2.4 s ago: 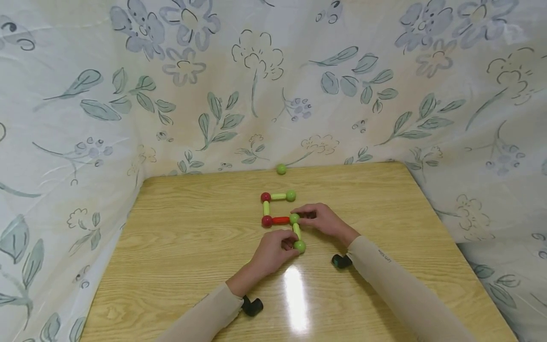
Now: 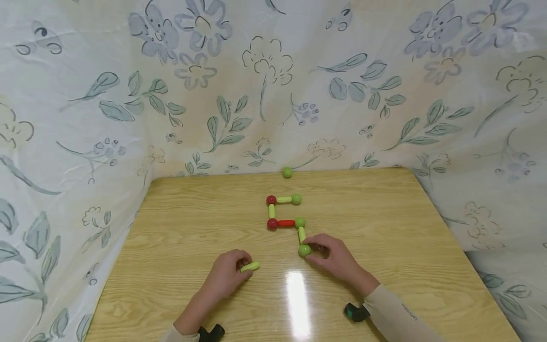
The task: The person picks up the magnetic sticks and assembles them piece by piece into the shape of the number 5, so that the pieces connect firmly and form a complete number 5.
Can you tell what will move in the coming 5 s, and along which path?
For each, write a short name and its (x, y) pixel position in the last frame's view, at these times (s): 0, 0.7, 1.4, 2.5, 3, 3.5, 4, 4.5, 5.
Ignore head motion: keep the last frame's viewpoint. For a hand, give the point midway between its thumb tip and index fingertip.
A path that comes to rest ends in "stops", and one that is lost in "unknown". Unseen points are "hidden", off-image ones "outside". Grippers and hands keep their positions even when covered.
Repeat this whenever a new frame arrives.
yellow-green magnetic stick: (250, 267) (261, 256) (273, 252) (287, 252) stops
left hand: (254, 269) (266, 258) (278, 254) (292, 255) (293, 252) (282, 222) (278, 188) (284, 176) (286, 171)

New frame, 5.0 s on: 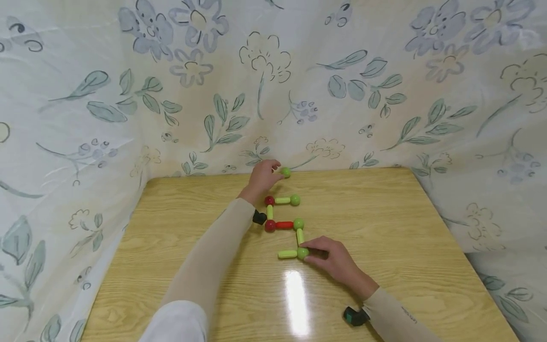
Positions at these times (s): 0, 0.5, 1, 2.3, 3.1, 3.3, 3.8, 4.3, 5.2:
green magnetic ball: (285, 172) (286, 171) (286, 172) (277, 175) (268, 203) (267, 208) (265, 225) (265, 243) (270, 255)
left hand: (284, 171) (287, 171) (290, 173) (279, 176) (271, 205) (269, 209) (267, 225) (268, 245) (273, 257)

